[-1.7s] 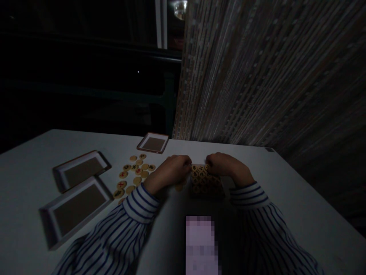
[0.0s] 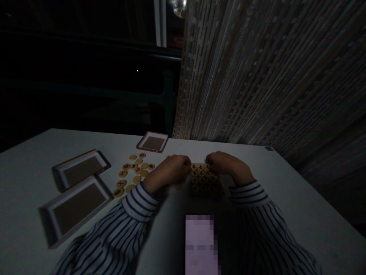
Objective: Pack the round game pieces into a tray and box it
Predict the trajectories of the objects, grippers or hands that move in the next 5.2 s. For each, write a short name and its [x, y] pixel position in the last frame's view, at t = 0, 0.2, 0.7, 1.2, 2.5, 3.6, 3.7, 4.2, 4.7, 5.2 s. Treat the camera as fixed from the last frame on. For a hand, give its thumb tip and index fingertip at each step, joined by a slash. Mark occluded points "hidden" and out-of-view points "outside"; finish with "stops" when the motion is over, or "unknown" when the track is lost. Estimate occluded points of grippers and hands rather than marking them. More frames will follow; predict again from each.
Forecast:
left hand: [191, 167]/[191, 167] [192, 167]/[191, 167] [191, 167]/[192, 167] [191, 168]/[191, 168] [191, 168]/[191, 167] [190, 161]/[190, 162] [189, 159]/[189, 161] [170, 148]/[170, 150] [119, 178]/[120, 180] [122, 169]/[127, 167]
right hand: [212, 166]/[208, 166] [213, 167]/[207, 166] [213, 167]/[206, 166] [213, 167]/[206, 166] [212, 168]/[202, 166] [208, 151]/[207, 154] [209, 150]/[209, 154] [205, 148]/[199, 147] [201, 150]/[193, 149] [189, 157]/[182, 154]

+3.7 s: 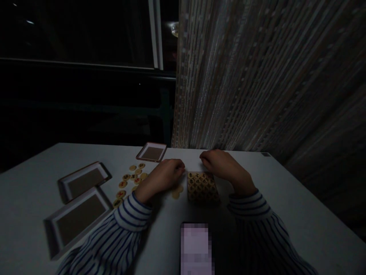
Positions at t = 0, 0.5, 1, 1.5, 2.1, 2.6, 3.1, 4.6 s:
round wooden game piece with dark character: [142, 166] [142, 166] [142, 166] [142, 166] [142, 166] [142, 165] [142, 164] [153, 162]
left hand: [184, 168]/[185, 170] [166, 159]/[166, 160] [118, 188]/[119, 190] [122, 180]/[126, 177] [124, 176]/[130, 172] [121, 177]/[128, 174] [121, 177]/[127, 174] [123, 174]/[128, 168]
right hand: [203, 159]/[204, 162] [198, 158]/[193, 156] [193, 159]/[188, 158] [184, 167]/[178, 164] [156, 166]/[152, 166] [144, 164]/[140, 165] [142, 166]/[139, 167] [152, 162]/[149, 161]

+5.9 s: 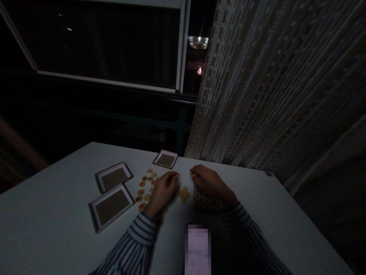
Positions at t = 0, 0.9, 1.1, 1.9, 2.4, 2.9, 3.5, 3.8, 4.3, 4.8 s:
round wooden game piece with dark character: [193, 174] [213, 172] [211, 172] [218, 174] [211, 174] stops
left hand: [175, 178]/[177, 173] [201, 170]/[202, 167] [201, 172]/[202, 169] [207, 172]/[206, 168] [209, 173]/[209, 171] stops
right hand: [195, 177]/[189, 172] [213, 175]/[207, 170] [212, 176]/[207, 173] [216, 179]/[213, 171] [212, 179]/[208, 173] [212, 180]/[207, 174] [214, 175]/[210, 172] [213, 175]/[209, 173] stops

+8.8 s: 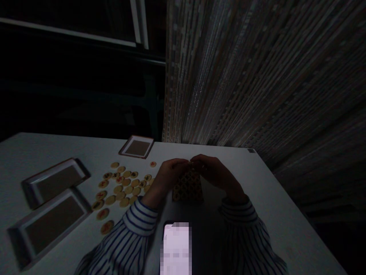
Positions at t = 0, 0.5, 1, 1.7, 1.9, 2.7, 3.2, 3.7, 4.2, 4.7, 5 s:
left hand: [190, 164]/[190, 163] [189, 164]/[189, 163] [189, 165]/[188, 165] [179, 166]/[182, 163] [177, 168]/[181, 165] [175, 171]/[179, 166] [175, 171]/[179, 167] stops
right hand: [196, 166]/[191, 163] [194, 170]/[188, 165] [194, 172]/[188, 165] [198, 172]/[196, 170] stops

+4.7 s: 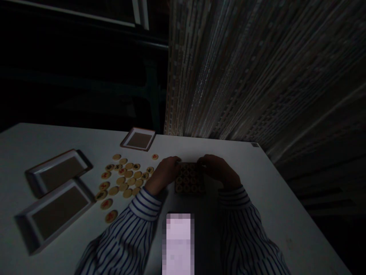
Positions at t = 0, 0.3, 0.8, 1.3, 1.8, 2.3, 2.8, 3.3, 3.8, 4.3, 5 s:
left hand: [179, 164]/[182, 160] [180, 163]/[182, 161] [181, 164]/[183, 161] [179, 164]/[181, 160] [176, 172]/[178, 166] [174, 195]/[176, 185] [175, 197]/[177, 187] stops
right hand: [202, 166]/[198, 165] [202, 166]/[198, 165] [203, 167]/[198, 165] [205, 165]/[201, 160] [212, 168]/[209, 161] [206, 191]/[205, 178] [204, 195]/[199, 183] stops

